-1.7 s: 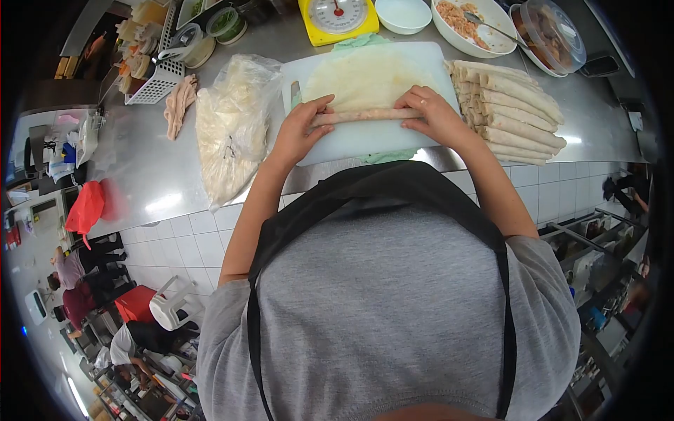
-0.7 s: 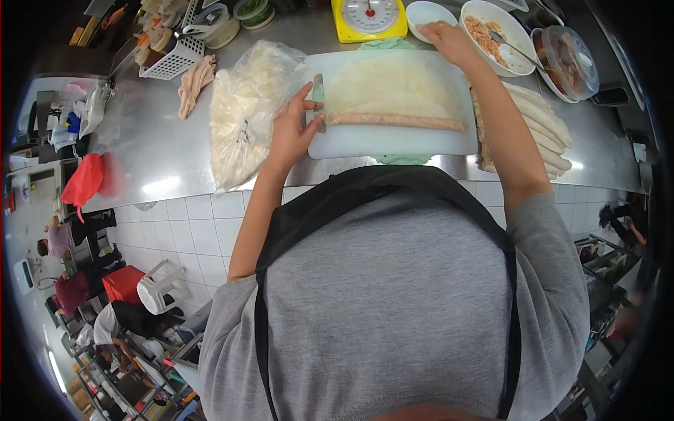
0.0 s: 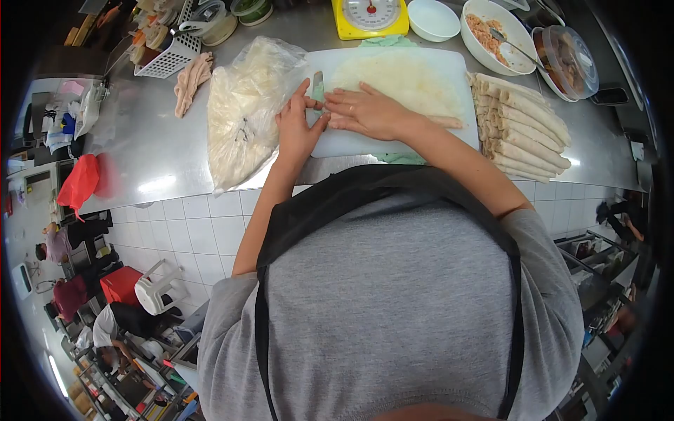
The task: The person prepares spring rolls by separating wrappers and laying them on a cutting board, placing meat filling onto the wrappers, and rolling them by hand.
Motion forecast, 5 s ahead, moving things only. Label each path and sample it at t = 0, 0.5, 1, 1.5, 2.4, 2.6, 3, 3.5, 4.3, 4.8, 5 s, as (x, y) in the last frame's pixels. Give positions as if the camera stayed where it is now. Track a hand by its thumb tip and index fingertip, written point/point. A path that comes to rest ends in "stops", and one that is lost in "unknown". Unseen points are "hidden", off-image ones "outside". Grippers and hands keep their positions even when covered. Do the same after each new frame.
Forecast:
left hand: (326, 114)/(308, 80) (330, 99)/(313, 69) (324, 102)/(311, 71) stops
right hand: (337, 119)/(333, 93) (411, 26)/(426, 25) (350, 92)/(356, 63) (417, 28)/(429, 20) (406, 52)/(413, 40) (416, 23)/(427, 13) (438, 81)/(440, 77) (409, 92)/(415, 64) (422, 31)/(431, 33) (458, 126)/(461, 117) (439, 105)/(445, 89)

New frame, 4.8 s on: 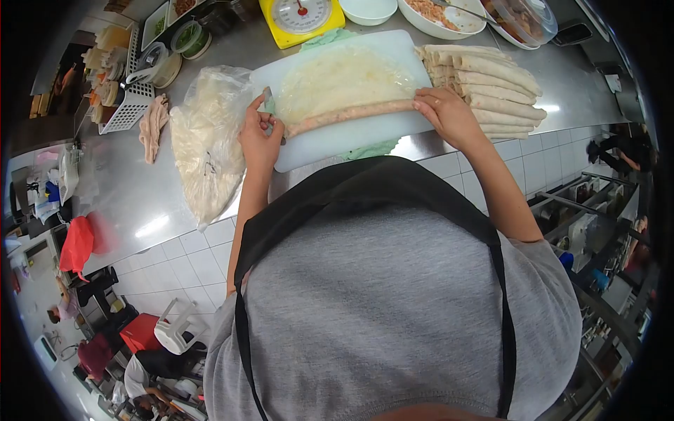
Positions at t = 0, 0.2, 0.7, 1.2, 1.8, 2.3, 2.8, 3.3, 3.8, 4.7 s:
spring roll: (353, 112) (349, 113) (350, 111) (347, 116) (349, 109) (349, 105) (349, 106) (347, 96) (345, 91) (336, 79)
left hand: (278, 120)/(265, 95) (277, 120)/(264, 95) (274, 120)/(260, 96) (333, 125)/(338, 88) (305, 121)/(297, 92) (341, 122)/(345, 91) (324, 127)/(326, 101) (303, 117)/(300, 105) (341, 106)/(343, 85) (287, 94)/(292, 88)
right hand: (415, 104)/(417, 95) (391, 88)/(395, 70) (324, 71)/(331, 46) (354, 120)/(350, 105) (396, 99)/(395, 91) (363, 115)/(348, 94) (387, 110)/(376, 91) (396, 84)/(396, 80) (358, 99)/(348, 81) (383, 77)/(374, 66)

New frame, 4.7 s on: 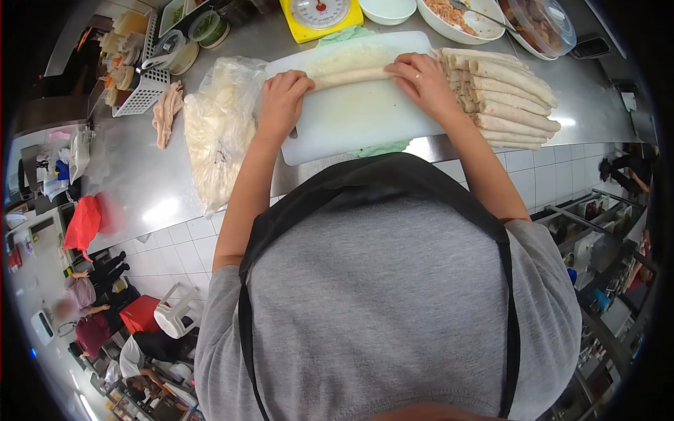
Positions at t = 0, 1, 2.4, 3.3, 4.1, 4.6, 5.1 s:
spring roll: (351, 76) (349, 67) (351, 50) (361, 98) (356, 81) (355, 69) (360, 63)
left hand: (302, 88)/(307, 82) (305, 70)/(304, 66) (334, 59)/(339, 45) (361, 120)/(348, 81) (356, 100)/(331, 58) unknown
right hand: (398, 77)/(390, 65) (394, 59)/(387, 52) (368, 52)/(365, 41) (375, 115)/(372, 81) (373, 88)/(375, 47) (372, 91)/(379, 48) (399, 66)/(401, 53)

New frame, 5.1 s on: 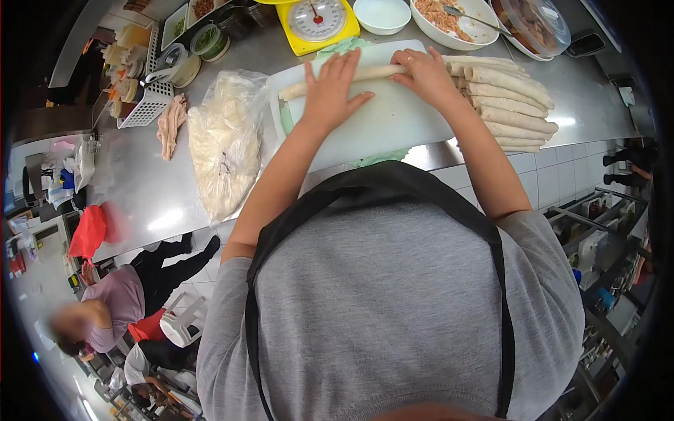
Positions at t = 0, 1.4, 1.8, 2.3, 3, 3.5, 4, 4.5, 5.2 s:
spring roll: (358, 75) (370, 62) (379, 74) (382, 69) (348, 50) (376, 92) (373, 89) (390, 112) (372, 95)
left hand: (371, 91)/(356, 47) (404, 66)/(391, 59) (418, 79)/(402, 72) (426, 71)/(405, 70) (315, 6)/(297, 3) (386, 140)/(378, 120) (412, 107)/(397, 96) (424, 114)/(422, 92) (411, 99)/(400, 87)
right hand: (396, 76)/(397, 63) (401, 80)/(388, 60) (412, 94)/(393, 63) (412, 123)/(393, 65) (411, 38)/(362, 41) (371, 64)/(356, 53) (385, 141)/(383, 94) (390, 107)/(394, 90) (383, 106)/(377, 83)

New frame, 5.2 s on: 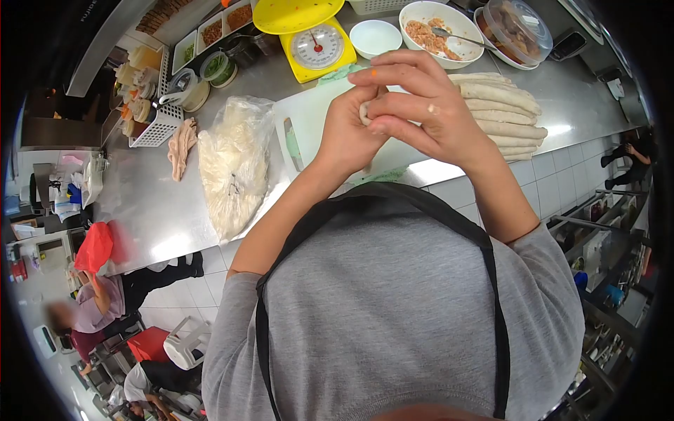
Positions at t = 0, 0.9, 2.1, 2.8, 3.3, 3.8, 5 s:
spring roll: (368, 114) (349, 114) (362, 123) (366, 123) (522, 114) hidden hidden
left hand: (402, 116)/(392, 106) (301, 83)/(293, 87) (338, 140)/(338, 104) (341, 132)/(358, 101) (499, 121)/(521, 105) (382, 87)/(380, 60) (224, 166)/(202, 156)
right hand: (376, 122)/(370, 102) (384, 146)/(371, 106) (399, 127)/(389, 99) (401, 130)/(395, 118) (542, 129)/(542, 115) (502, 36)/(497, 20) (227, 126)/(232, 125)

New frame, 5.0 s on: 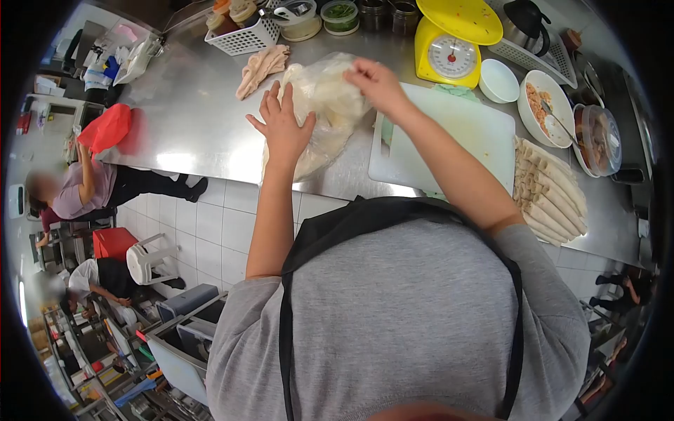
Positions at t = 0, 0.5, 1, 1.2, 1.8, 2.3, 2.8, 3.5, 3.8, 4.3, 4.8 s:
round spring roll wrapper: (335, 89) (456, 127) (486, 111) (463, 139) (445, 144) (495, 125) (453, 146) (455, 153) stops
metal spoon: (557, 121) (557, 121) (557, 121) (557, 121) (557, 121) (557, 121) (557, 121) (552, 119) (544, 104) (562, 97) (569, 106)
minced meat filling: (538, 106) (538, 106) (538, 106) (538, 106) (538, 106) (538, 106) (538, 106) (534, 104) (529, 97) (547, 91) (556, 98)
left hand: (311, 111)/(293, 88) (453, 116)/(450, 47) (459, 81)/(462, 75) (462, 73)/(461, 69) (461, 97)/(470, 77) (481, 111)/(483, 102) (423, 123)/(413, 122) (535, 111)/(540, 101) (529, 109)/(530, 103) (511, 114)/(525, 101) (421, 145)/(425, 128)
right hand: (343, 75)/(344, 77) (489, 76)/(468, 61) (552, 115)/(547, 120) (536, 105)/(532, 114) (491, 128)/(495, 106) (551, 143)/(551, 134) (524, 80)/(524, 76) (562, 121)/(560, 121) (538, 100)/(542, 107) (559, 97)/(565, 111) (568, 97)/(573, 117)

